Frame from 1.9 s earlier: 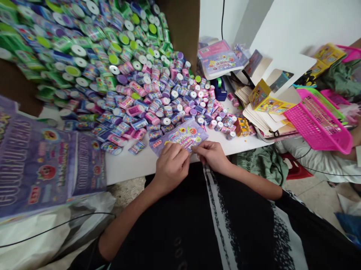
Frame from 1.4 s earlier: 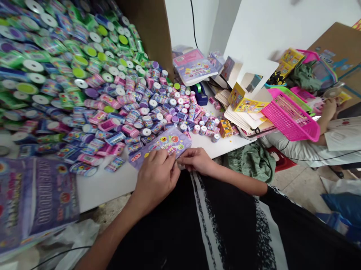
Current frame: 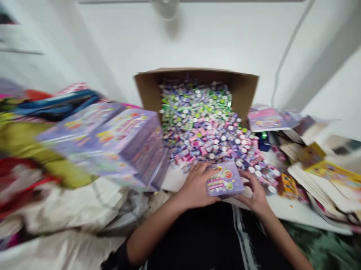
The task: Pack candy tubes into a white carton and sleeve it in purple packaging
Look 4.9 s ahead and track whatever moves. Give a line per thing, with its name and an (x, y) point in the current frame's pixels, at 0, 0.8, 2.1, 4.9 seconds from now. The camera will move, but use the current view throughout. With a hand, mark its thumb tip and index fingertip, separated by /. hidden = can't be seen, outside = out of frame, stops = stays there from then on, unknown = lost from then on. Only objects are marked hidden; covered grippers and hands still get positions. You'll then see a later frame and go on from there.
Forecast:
closed purple candy box: (222, 180) (223, 185) (178, 185) (169, 174)
purple carton with white interior: (267, 120) (267, 120) (267, 120) (228, 185)
left hand: (220, 199)/(219, 172) (208, 176)/(209, 165) (176, 211)/(152, 190) (208, 181)/(206, 166)
right hand: (233, 194)/(238, 175) (230, 199)/(234, 172) (192, 191)/(186, 165) (223, 162)/(222, 163)

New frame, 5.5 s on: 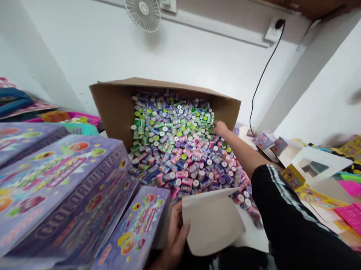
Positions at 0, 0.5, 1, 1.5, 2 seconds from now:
purple carton with white interior: (213, 221) (213, 218) (213, 214) (212, 211) (212, 211)
bunch of green candy tubes: hidden hidden hidden (210, 120) (230, 223)
right hand: (211, 128)/(212, 126) (200, 122)/(207, 119) (199, 128)/(201, 126) (206, 126)/(206, 117) (243, 239)/(220, 210)

